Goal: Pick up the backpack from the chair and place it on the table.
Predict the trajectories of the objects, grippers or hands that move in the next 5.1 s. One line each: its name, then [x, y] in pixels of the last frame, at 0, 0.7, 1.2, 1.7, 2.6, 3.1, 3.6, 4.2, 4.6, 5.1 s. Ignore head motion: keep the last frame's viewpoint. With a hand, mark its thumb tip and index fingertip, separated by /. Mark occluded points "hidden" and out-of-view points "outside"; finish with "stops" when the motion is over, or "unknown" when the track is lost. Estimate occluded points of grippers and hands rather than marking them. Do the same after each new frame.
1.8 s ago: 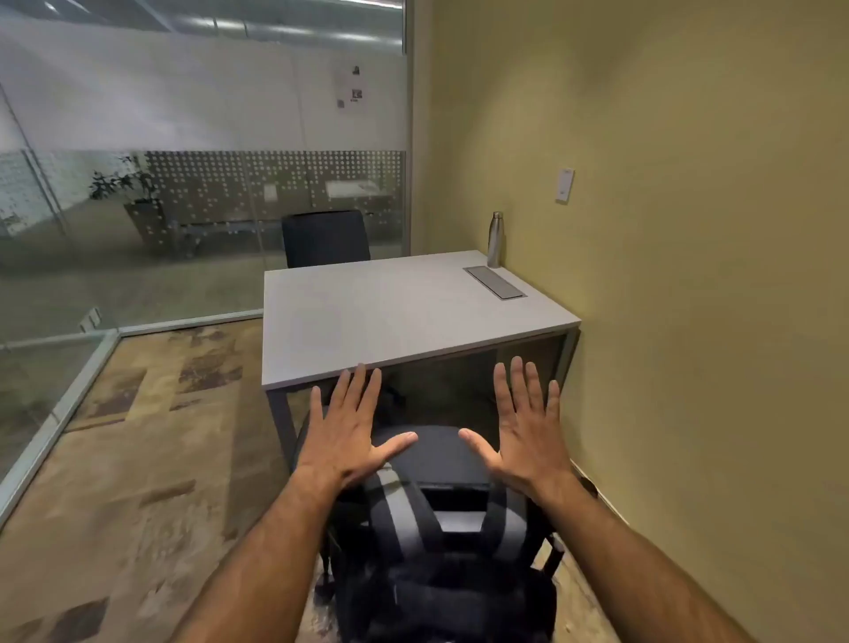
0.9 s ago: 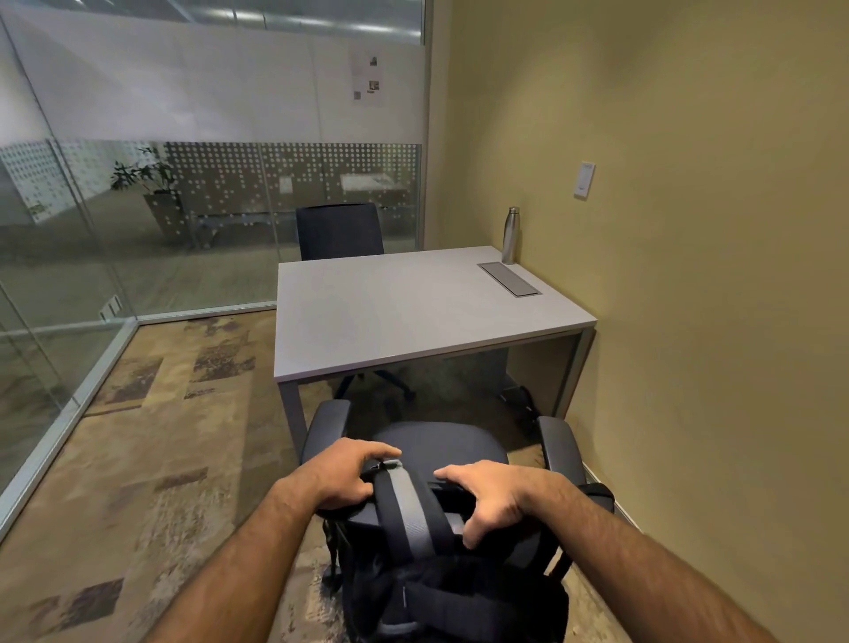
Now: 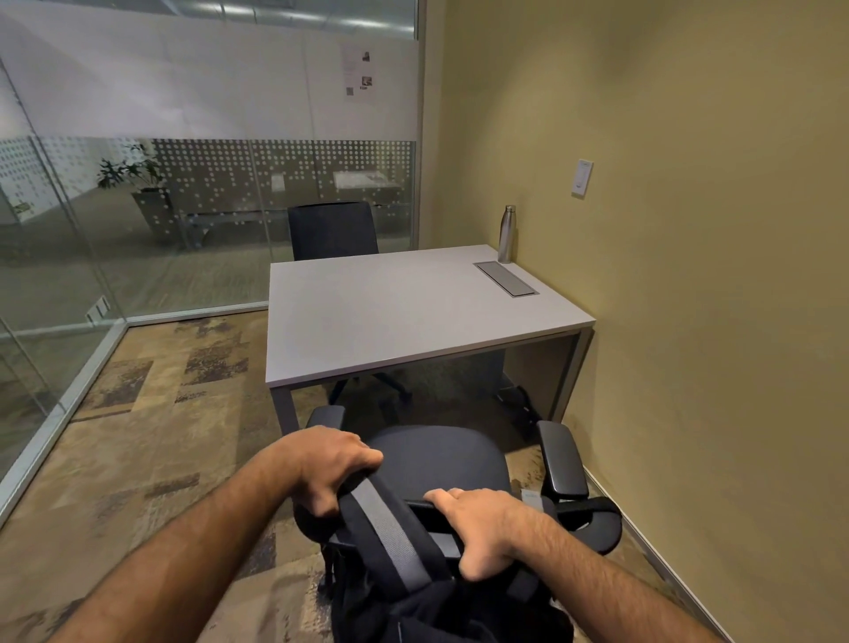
black backpack with gray stripes: [444, 607] [439, 622] outside outside outside [754, 605] [836, 541] [804, 460] [757, 386] [721, 325]
left hand: [334, 505]/[357, 476] [302, 526]/[323, 495] [305, 592]/[317, 541] [408, 628]/[452, 582] [617, 638]/[627, 608] [792, 523]/[743, 447] outside outside [815, 254]/[787, 263] [690, 259]/[652, 272]
right hand: [467, 564]/[433, 497] [463, 570]/[426, 498] [432, 556]/[428, 470] [508, 516]/[591, 484] [651, 556]/[673, 550] [753, 463]/[794, 485] [838, 357]/[818, 365] outside [818, 418]/[825, 408] [756, 305]/[758, 289]

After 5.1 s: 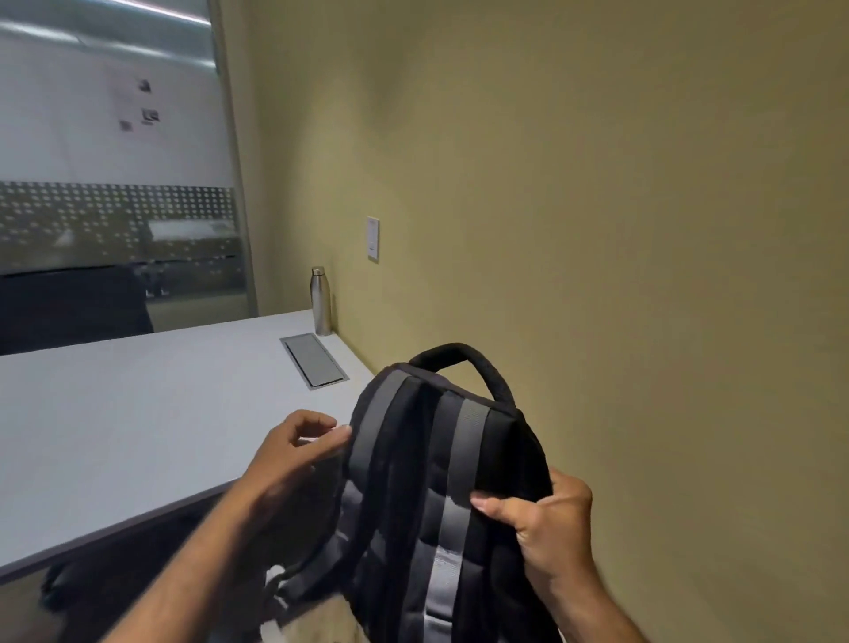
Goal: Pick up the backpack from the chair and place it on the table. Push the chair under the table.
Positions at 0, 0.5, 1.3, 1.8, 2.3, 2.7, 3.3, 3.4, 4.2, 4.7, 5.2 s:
black backpack with gray stripes: [444, 524] [383, 374] [344, 327] [349, 339] [346, 335] stops
left hand: [352, 428]/[347, 422] [343, 304]/[339, 313] [332, 259]/[326, 260] [340, 276]/[334, 273] [342, 278]/[330, 271] [341, 312]/[320, 296] [256, 420]/[223, 382] [226, 444]/[195, 399] outside outside unknown
right hand: [471, 506]/[479, 466] [392, 339]/[401, 313] [348, 276]/[361, 268] [357, 290]/[370, 290] [355, 289]/[386, 274] [356, 311]/[385, 285] [330, 402]/[364, 363] [309, 418]/[351, 375] outside/[113, 530] outside unknown

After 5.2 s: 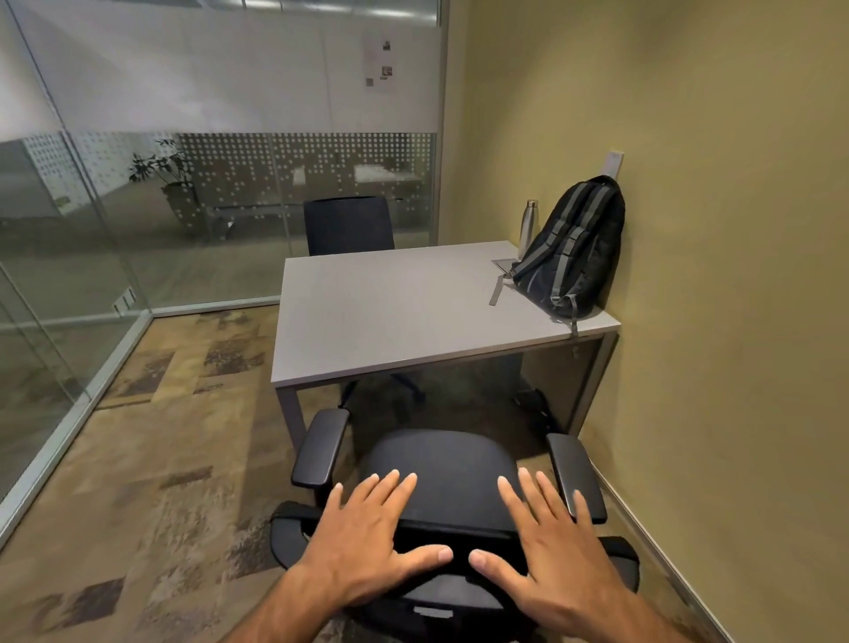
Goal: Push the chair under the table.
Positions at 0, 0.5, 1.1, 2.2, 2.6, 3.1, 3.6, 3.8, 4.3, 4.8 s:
black office chair with armrests: [444, 530] [453, 522] [464, 485] [456, 436] [442, 433] [444, 438] [447, 441] [446, 439] [444, 437] [427, 433]
left hand: [450, 556]/[413, 471] [486, 546]/[437, 453] [541, 459]/[473, 409] [523, 364]/[469, 340] [502, 353]/[454, 333] [505, 367]/[456, 349] [505, 372]/[456, 348] [504, 364]/[455, 342] [503, 360]/[452, 329] [521, 329]/[470, 295]
right hand: [474, 554]/[501, 470] [511, 538]/[528, 457] [557, 453]/[549, 402] [528, 363]/[523, 329] [512, 352]/[509, 323] [517, 366]/[515, 335] [517, 370]/[517, 336] [514, 363]/[514, 330] [514, 358]/[513, 326] [535, 310]/[535, 284]

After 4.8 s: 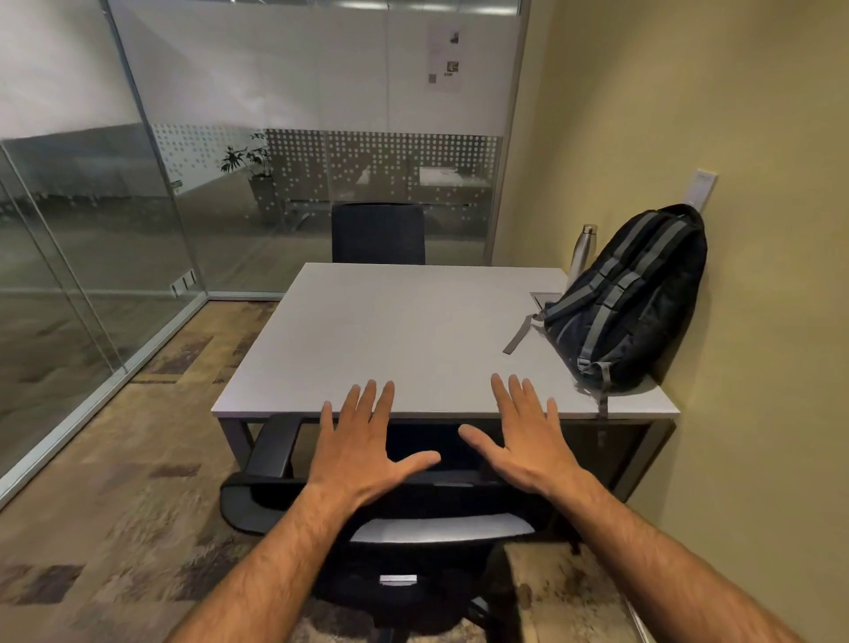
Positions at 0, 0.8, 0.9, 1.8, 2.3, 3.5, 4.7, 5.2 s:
black office chair with armrests: [405, 517] [405, 517] [405, 517] [414, 493] [410, 500] [391, 436] [375, 467] [384, 482]
left hand: [441, 448]/[391, 375] [517, 395]/[487, 378] [521, 405]/[492, 391] [520, 446]/[520, 447] [515, 462]/[512, 474] [399, 401]/[377, 374] [278, 433]/[276, 437] [282, 451]/[278, 450]
right hand: [470, 422]/[501, 369] [533, 397]/[565, 387] [535, 400]/[563, 396] [525, 443]/[522, 444] [517, 472]/[513, 467] [407, 389]/[441, 360] [279, 446]/[285, 443] [283, 466]/[289, 460]

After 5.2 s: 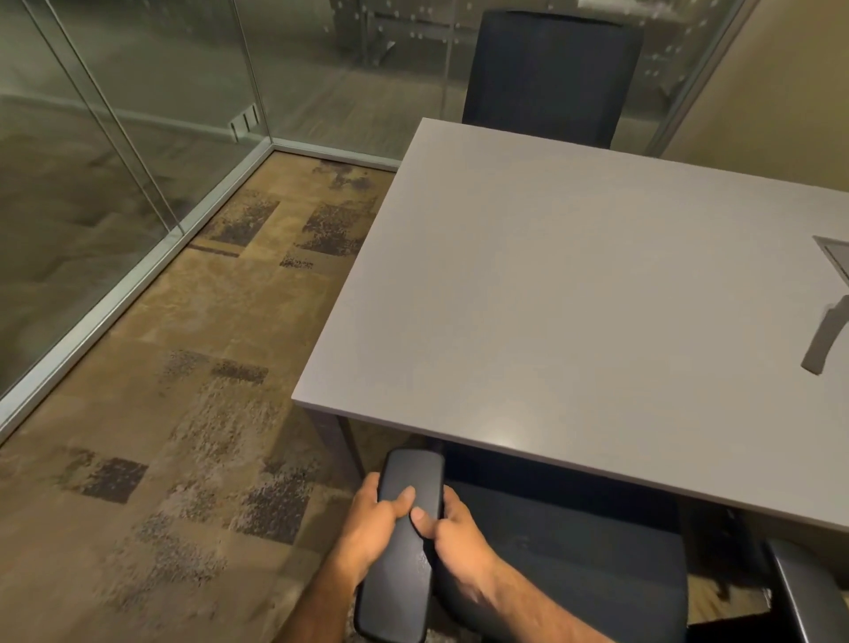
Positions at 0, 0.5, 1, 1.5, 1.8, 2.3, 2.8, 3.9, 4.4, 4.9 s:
black office chair with armrests: [564, 563] [558, 559] [575, 568] [575, 568] [575, 568] [575, 568] [604, 624] [672, 598] [748, 638] outside
left hand: [410, 497]/[400, 485] [404, 504]/[393, 489] [466, 512]/[423, 442] outside/[623, 431] unknown
right hand: [410, 520]/[413, 498] [406, 527]/[414, 506] [467, 515]/[504, 451] outside/[836, 511] unknown

